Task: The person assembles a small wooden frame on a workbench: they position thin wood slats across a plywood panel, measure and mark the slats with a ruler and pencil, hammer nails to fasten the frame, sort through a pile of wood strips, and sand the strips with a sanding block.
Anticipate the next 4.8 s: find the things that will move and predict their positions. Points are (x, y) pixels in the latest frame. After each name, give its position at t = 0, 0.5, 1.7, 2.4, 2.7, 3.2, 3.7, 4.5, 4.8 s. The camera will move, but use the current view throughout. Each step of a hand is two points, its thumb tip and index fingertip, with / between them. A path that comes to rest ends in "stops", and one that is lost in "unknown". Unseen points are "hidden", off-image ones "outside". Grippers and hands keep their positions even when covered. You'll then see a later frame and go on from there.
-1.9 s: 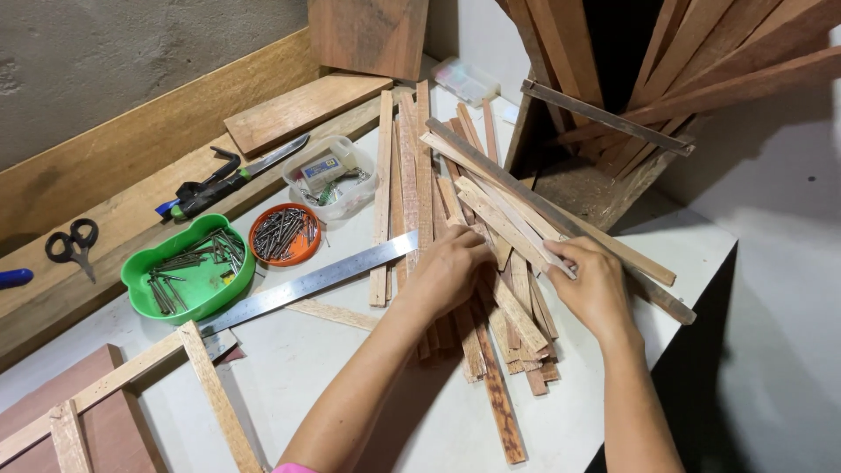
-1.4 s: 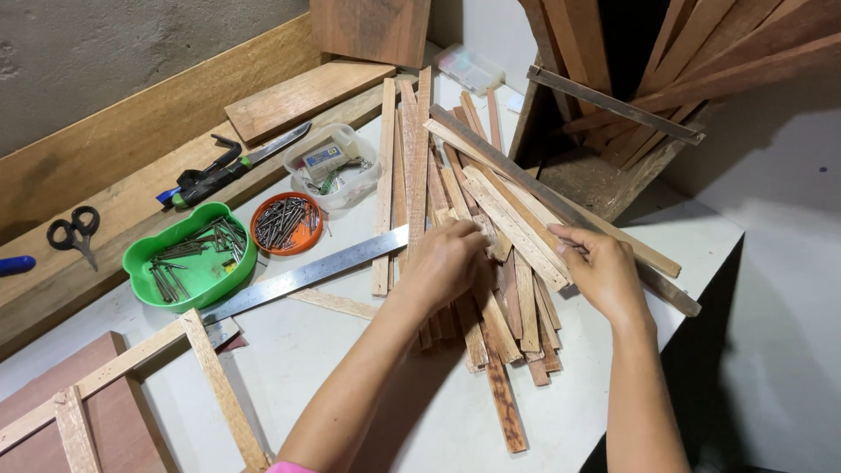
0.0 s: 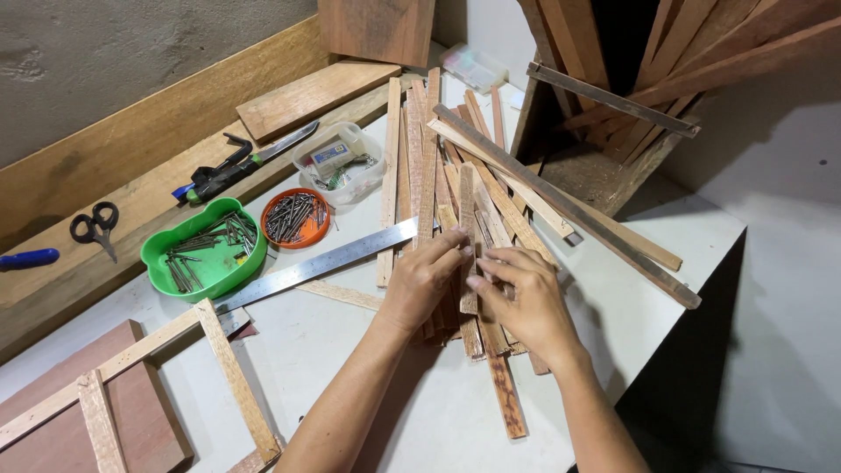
short flat wood slat: (468, 238) (448, 237) (345, 426) outside outside outside stops
left hand: (463, 258)/(466, 250) (458, 270)/(468, 256) (363, 430)/(358, 409) outside outside outside outside outside outside
right hand: (474, 284)/(482, 263) (502, 280)/(491, 257) (402, 404)/(359, 385) outside outside outside outside outside outside

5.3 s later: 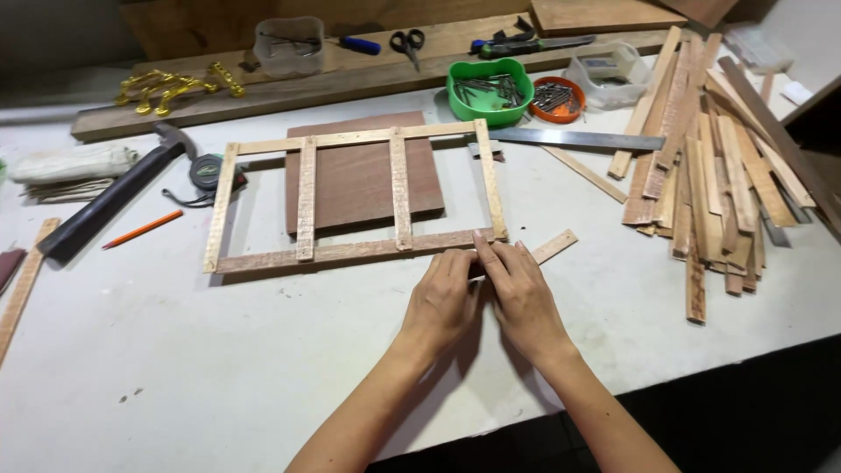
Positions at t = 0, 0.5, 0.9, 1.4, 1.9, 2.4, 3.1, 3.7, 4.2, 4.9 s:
short flat wood slat: (523, 267) (550, 241) (561, 220) (554, 223) (554, 225) (561, 219) (556, 215) (549, 214) (545, 219) (542, 221)
maroon sandpaper roll: (478, 272) (552, 245) (559, 228) (575, 215) (593, 197) (566, 229) (560, 224) (552, 226) (575, 191) (571, 190)
left hand: (479, 284)/(476, 259) (524, 272)/(523, 268) (526, 261)/(531, 262) (513, 258)/(520, 255) (518, 260)/(525, 261) (519, 259)/(526, 259) stops
right hand: (498, 280)/(479, 232) (561, 264)/(546, 233) (553, 249)/(542, 220) (565, 230)/(552, 208) (587, 207)/(575, 187) (563, 242)/(543, 222) (557, 237)/(539, 216) (550, 243)/(531, 221) (568, 198)/(554, 181) (563, 201)/(550, 181)

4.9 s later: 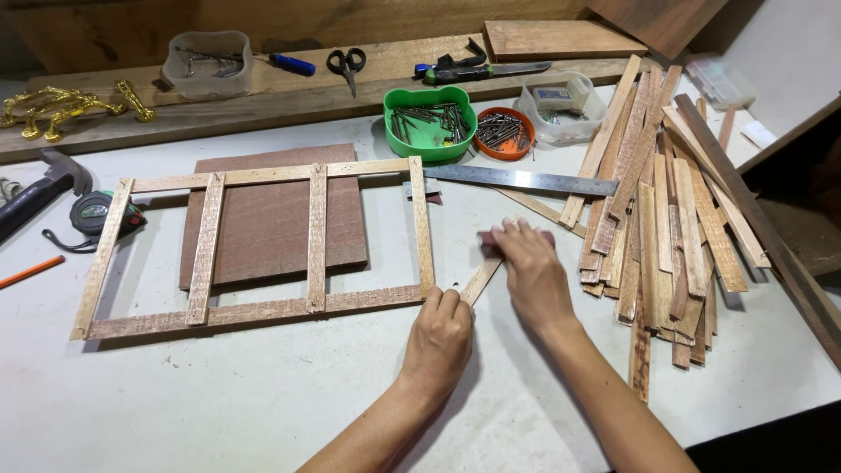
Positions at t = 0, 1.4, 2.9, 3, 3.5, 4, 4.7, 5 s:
maroon sandpaper roll: (515, 240) (505, 264) (514, 277) (540, 256) (511, 268) (502, 273) (510, 272) (542, 244)
left hand: (452, 312)/(458, 318) (453, 310)/(458, 315) (451, 307)/(465, 298) stops
right hand: (507, 251)/(493, 229) (502, 273)/(488, 251) (509, 291)/(492, 266) (533, 265)/(515, 245) (509, 279)/(489, 259) (498, 283)/(480, 265) (505, 282)/(489, 261) (539, 249)/(522, 231)

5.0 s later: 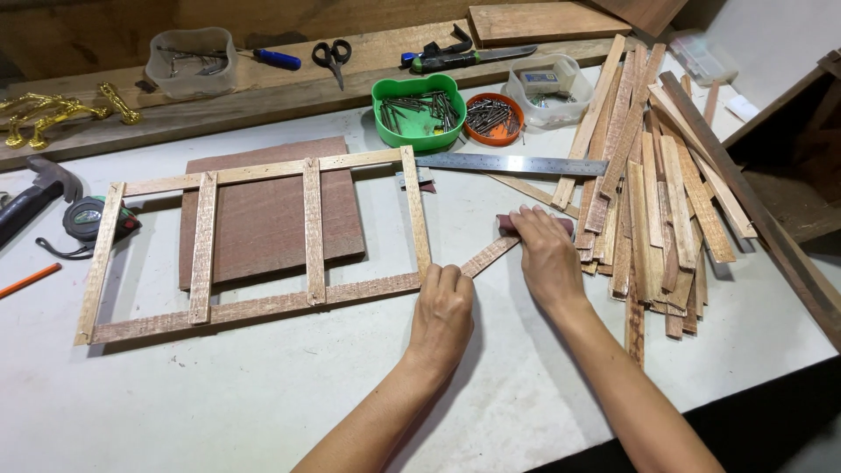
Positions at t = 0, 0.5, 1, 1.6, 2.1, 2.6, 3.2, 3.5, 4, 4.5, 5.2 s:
short flat wood slat: (491, 254) (490, 256) (488, 254) (488, 253) (488, 254) (491, 254) (536, 269) (536, 260) (518, 251) (523, 236) (523, 238)
maroon sandpaper roll: (534, 226) (524, 235) (508, 244) (507, 246) (495, 260) (526, 232) (535, 249) (526, 243) (518, 241) stops
left hand: (445, 290)/(459, 288) (444, 290)/(457, 293) (443, 295)/(458, 290) (441, 292)/(456, 289) (442, 293)/(459, 288) (441, 289)/(458, 287) (481, 292)/(494, 274) (493, 252)/(503, 239) (524, 262)/(508, 240) (506, 262)/(524, 232) (509, 263)/(525, 239)
right hand: (530, 231)/(513, 215) (524, 243)/(500, 223) (514, 260)/(485, 236) (509, 264)/(482, 240) (497, 272)/(476, 251) (526, 241)/(506, 222) (539, 260)/(527, 232) (528, 256)/(522, 231) (535, 271)/(531, 239) (539, 261)/(536, 243) (545, 269)/(536, 255)

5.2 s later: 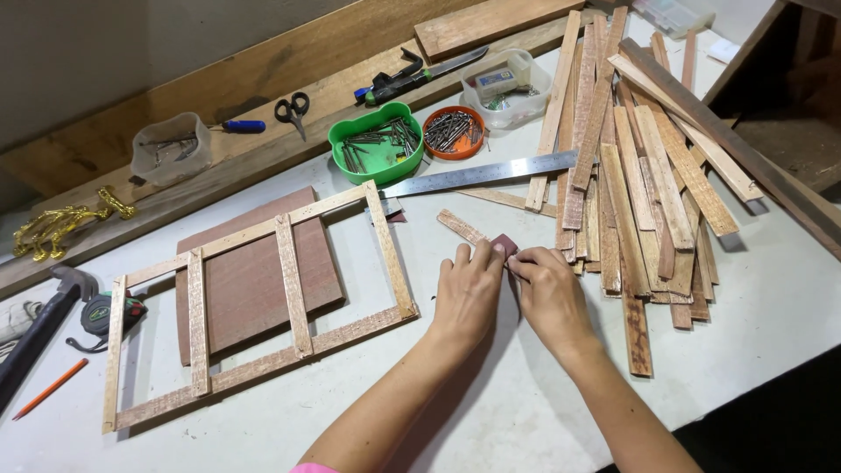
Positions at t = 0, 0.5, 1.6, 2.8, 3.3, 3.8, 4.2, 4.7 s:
short flat wood slat: (495, 250) (503, 255) (499, 257) (509, 259) (511, 259) (506, 236) stops
maroon sandpaper roll: (486, 259) (469, 246) (440, 230) (443, 232) (444, 236) (438, 231) (454, 231) (471, 236)
left hand: (484, 279)/(495, 252) (476, 254)/(481, 231) (449, 238)/(456, 232) (452, 240)/(459, 235) (452, 245)/(460, 236) (450, 238)/(455, 229) (467, 242)/(474, 231) (486, 247)/(493, 232)
right hand: (525, 277)/(513, 264) (525, 275)/(511, 265) (524, 274)/(511, 269) (527, 283)/(518, 262) (528, 274)/(514, 267) (521, 244)/(500, 231) (520, 270)/(511, 228) (527, 274)/(517, 237)

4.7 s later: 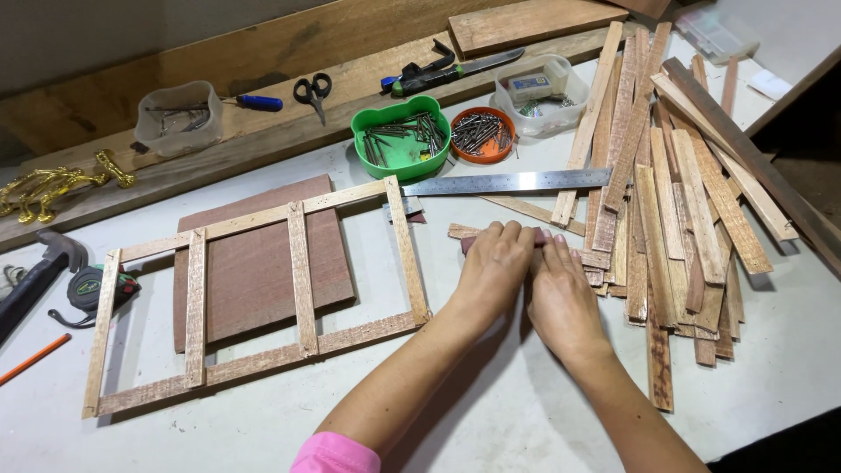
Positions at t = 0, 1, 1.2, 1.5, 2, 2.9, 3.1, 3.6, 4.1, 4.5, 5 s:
maroon sandpaper roll: (501, 240) (456, 232) (515, 245) (465, 234) (518, 244) (455, 229) (489, 236) (453, 229) (466, 223) (488, 238) (506, 249)
left hand: (515, 253)/(525, 239) (457, 242)/(470, 233) (519, 260)/(526, 249) (468, 247)/(482, 230) (520, 269)/(533, 251) (459, 234)/(469, 226) (494, 241)/(506, 231) (449, 237)/(460, 228) (464, 228)/(475, 221) (492, 247)/(501, 238) (503, 261)/(515, 251)
right hand: (553, 285)/(545, 247) (587, 280)/(548, 247) (581, 284)/(549, 251) (589, 278)/(558, 243) (583, 273)/(558, 250) (578, 267)/(563, 254) (580, 269)/(564, 255) (577, 269)/(565, 257) (550, 263)/(544, 254) stops

